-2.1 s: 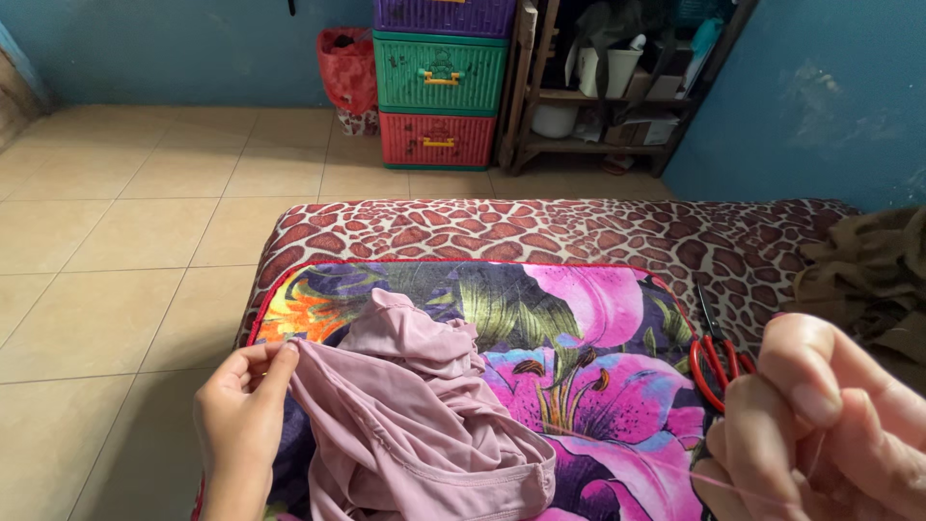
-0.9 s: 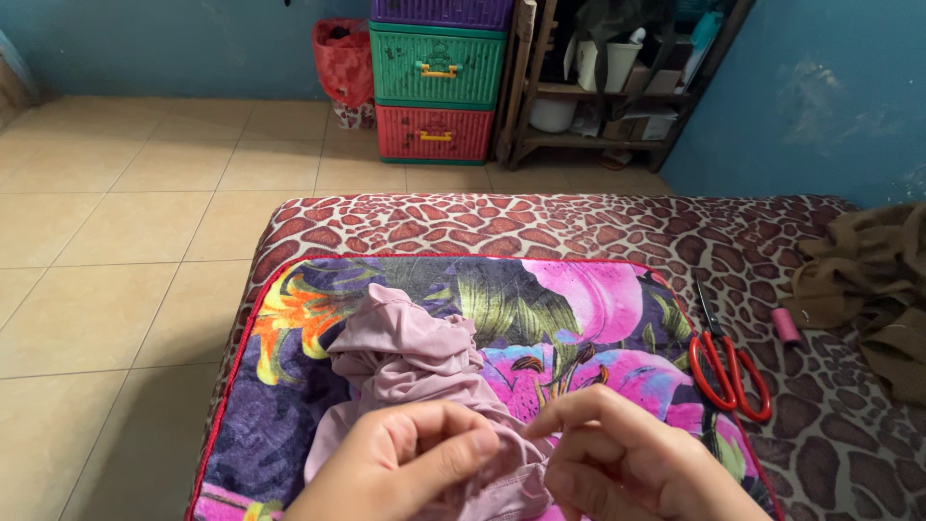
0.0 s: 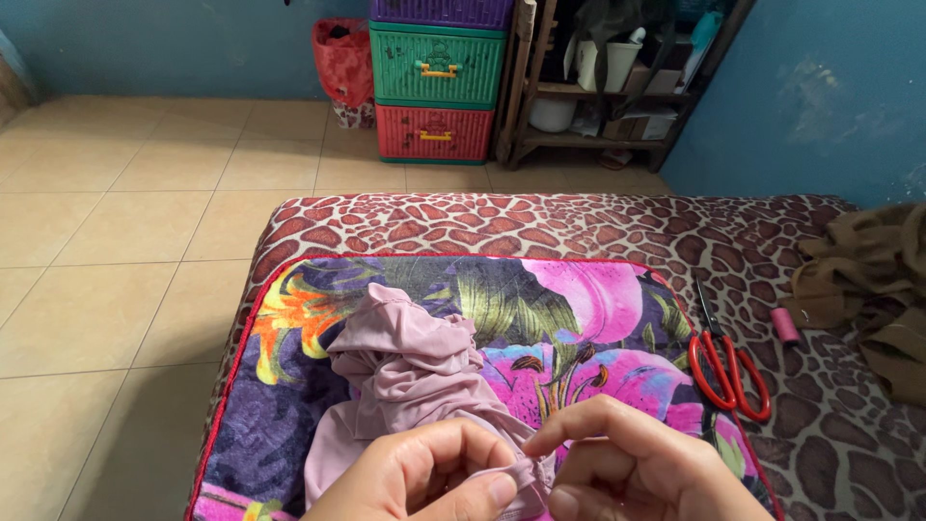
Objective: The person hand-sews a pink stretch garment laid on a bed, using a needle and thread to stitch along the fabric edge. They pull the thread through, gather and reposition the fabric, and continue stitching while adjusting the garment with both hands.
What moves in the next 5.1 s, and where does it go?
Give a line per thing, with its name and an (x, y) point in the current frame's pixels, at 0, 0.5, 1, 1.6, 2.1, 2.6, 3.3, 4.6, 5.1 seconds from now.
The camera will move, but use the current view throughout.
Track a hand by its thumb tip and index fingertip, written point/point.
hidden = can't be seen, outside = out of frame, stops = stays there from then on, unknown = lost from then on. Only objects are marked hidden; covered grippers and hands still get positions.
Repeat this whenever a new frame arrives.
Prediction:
pink stretch garment: (420, 398) (419, 399) (418, 392) (411, 360) (412, 361) (416, 384) (415, 378) (417, 391) (420, 401)
left hand: (501, 483)/(513, 476) (505, 495)/(507, 480) (505, 491)/(503, 473) (483, 453)/(491, 445) (510, 468)/(509, 457) (520, 504)/(519, 477) (514, 502)/(515, 484) (511, 518)/(512, 491) outside/(500, 511)
right hand: (558, 504)/(547, 447) (555, 510)/(538, 454) (561, 514)/(537, 471) (569, 502)/(565, 471) (568, 501)/(560, 481) (563, 492)/(563, 486) (560, 499)/(566, 494) (560, 501)/(564, 505) outside

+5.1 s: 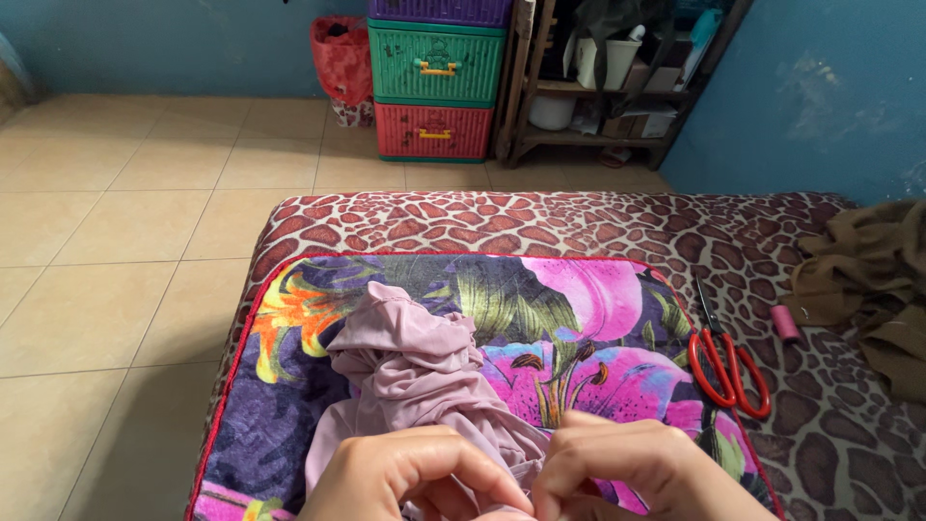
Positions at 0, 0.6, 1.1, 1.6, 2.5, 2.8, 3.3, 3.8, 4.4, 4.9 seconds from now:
pink stretch garment: (420, 398) (416, 394) (416, 396) (412, 390) (424, 413) (421, 411) (431, 409) (415, 374) (413, 387) (413, 378)
sewing needle with pink thread: hidden (538, 476) hidden hidden (753, 466) (845, 491) hidden hidden (526, 474) (535, 458)
left hand: outside/(500, 507) (518, 477)/(516, 463) (512, 456)/(522, 457) (510, 433)/(513, 440) (281, 342)/(297, 357) (277, 349)/(292, 362) (330, 360)/(347, 375) (467, 410)/(487, 429) (509, 447)/(515, 448) (515, 457)/(502, 444)
right hand: (553, 518)/outside (553, 478)/(525, 364) (540, 488)/(533, 464) (558, 444)/(569, 443) (728, 458)/(718, 471) (782, 462)/(797, 486) (641, 423)/(636, 438) (568, 477)/(553, 440) (549, 486)/(551, 462) (554, 480)/(544, 404)

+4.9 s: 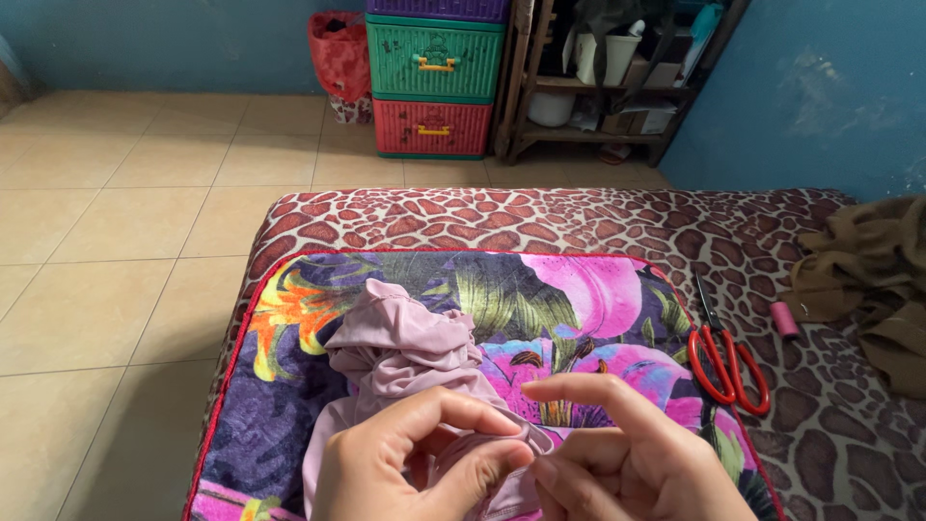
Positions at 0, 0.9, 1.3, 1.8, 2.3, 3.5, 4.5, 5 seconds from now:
pink stretch garment: (409, 376) (406, 376) (414, 398) (410, 392) (460, 406) (418, 410) (413, 375) (406, 387)
sewing needle with pink thread: (532, 456) hidden hidden (543, 439) (660, 374) (814, 393) hidden hidden
left hand: (512, 455)/(499, 442) (538, 440)/(529, 419) (538, 471)/(569, 462) (525, 447)/(513, 429) (435, 391)/(420, 380) (260, 350)/(258, 353) (517, 431)/(493, 414) (528, 435)/(522, 425)
right hand: (551, 478)/(541, 401) (573, 487)/(591, 401) (656, 489)/(600, 426) (561, 463)/(557, 450) (678, 377)/(649, 384) (819, 338)/(795, 362) (609, 449)/(610, 417) (551, 463)/(552, 443)

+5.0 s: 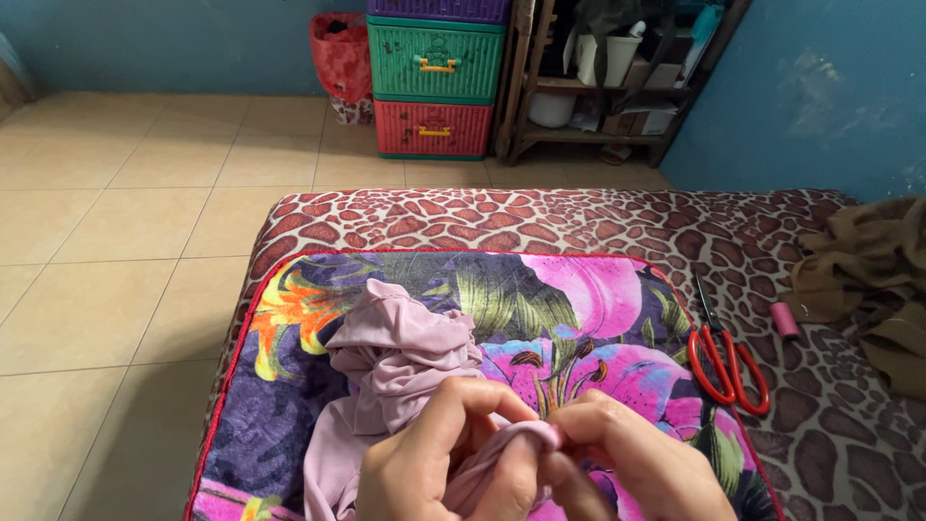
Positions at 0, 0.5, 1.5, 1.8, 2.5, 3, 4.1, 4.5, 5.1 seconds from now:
pink stretch garment: (405, 388) (424, 382) (525, 423) (510, 411) (508, 419) (479, 417) (418, 384) (411, 382) (411, 392)
sewing needle with pink thread: hidden hidden hidden (633, 341) (623, 357) (597, 387) (599, 406) (595, 409) (597, 418)
left hand: (527, 437)/(521, 426) (490, 481)/(485, 451) (474, 429)/(479, 412) (447, 382)/(457, 409) (457, 438)/(457, 409) (505, 427)/(503, 427) (534, 483)/(532, 404) (510, 475)/(524, 466) (570, 455)/(537, 473)
right hand: (551, 465)/(551, 444) (677, 401)/(641, 388) (693, 360)/(667, 355) (676, 366)/(655, 357) (667, 390)/(653, 386) (643, 416)/(630, 418) (642, 438)/(634, 439) (654, 430)/(634, 428) (650, 459)/(643, 467)

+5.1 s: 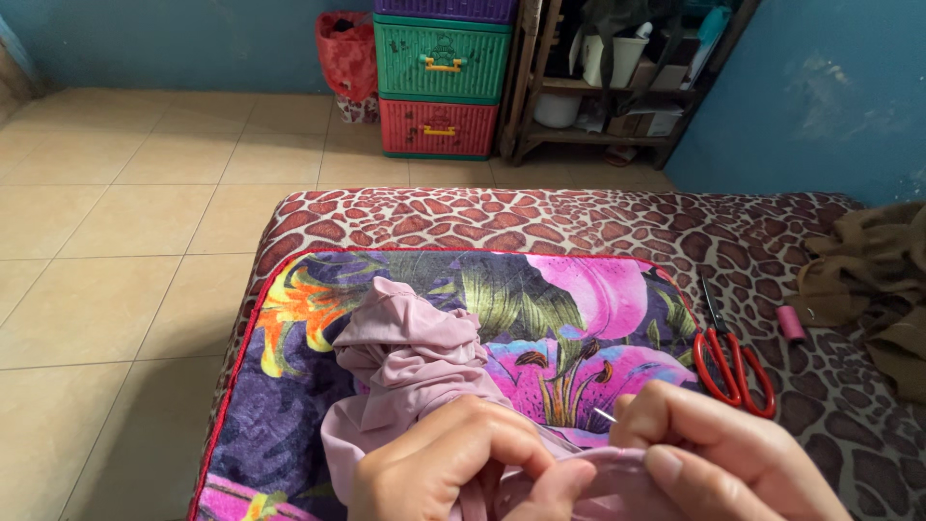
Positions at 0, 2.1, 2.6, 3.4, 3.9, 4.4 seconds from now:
sewing needle with pink thread: (605, 415) hidden hidden hidden hidden (556, 466)
right hand: (658, 457)/(650, 465) outside/(595, 510) (580, 490)/(578, 482) (570, 456)/(565, 470) (577, 450)/(556, 398) (570, 482)/(579, 461)

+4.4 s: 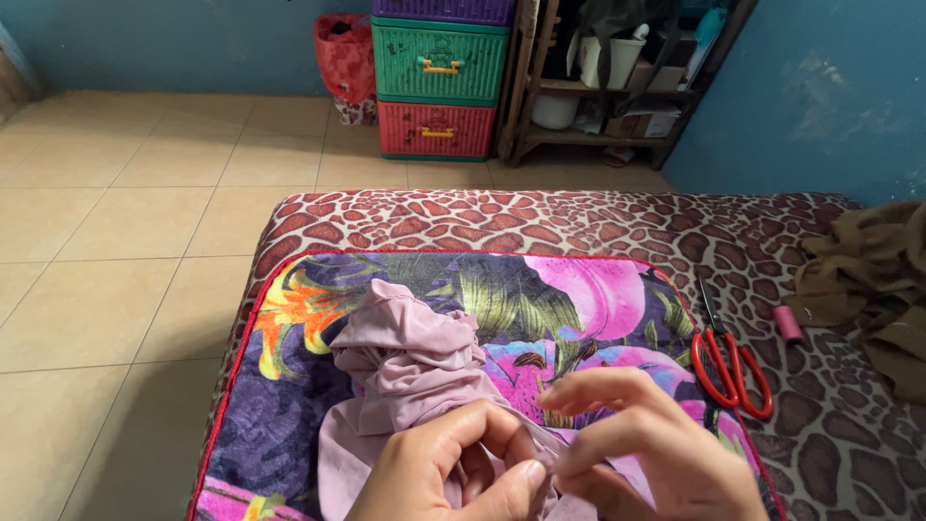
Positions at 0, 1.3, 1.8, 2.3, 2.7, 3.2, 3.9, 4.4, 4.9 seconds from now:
pink stretch garment: (417, 394) (445, 414) (446, 413) (469, 417) (419, 385) (416, 386) (416, 377) (416, 383) (419, 386)
sewing needle with pink thread: (554, 469) (895, 378) (875, 343) (583, 449) (536, 449) (541, 447) hidden hidden (548, 422)
left hand: (528, 476)/(521, 465) (383, 376)/(372, 382) (378, 375)/(366, 382) (449, 407)/(450, 404) (516, 454)/(510, 450) (518, 458)/(514, 445) (533, 435)/(524, 427) (540, 432)/(529, 418) (532, 452)/(532, 428)
right hand: (568, 485)/(577, 463) (898, 376)/(813, 296) (910, 382)/(864, 334) (600, 457)/(598, 440) (566, 465)/(558, 450) (563, 460)/(558, 445) (555, 459)/(561, 443) (570, 455)/(575, 437) (577, 446)/(565, 425)

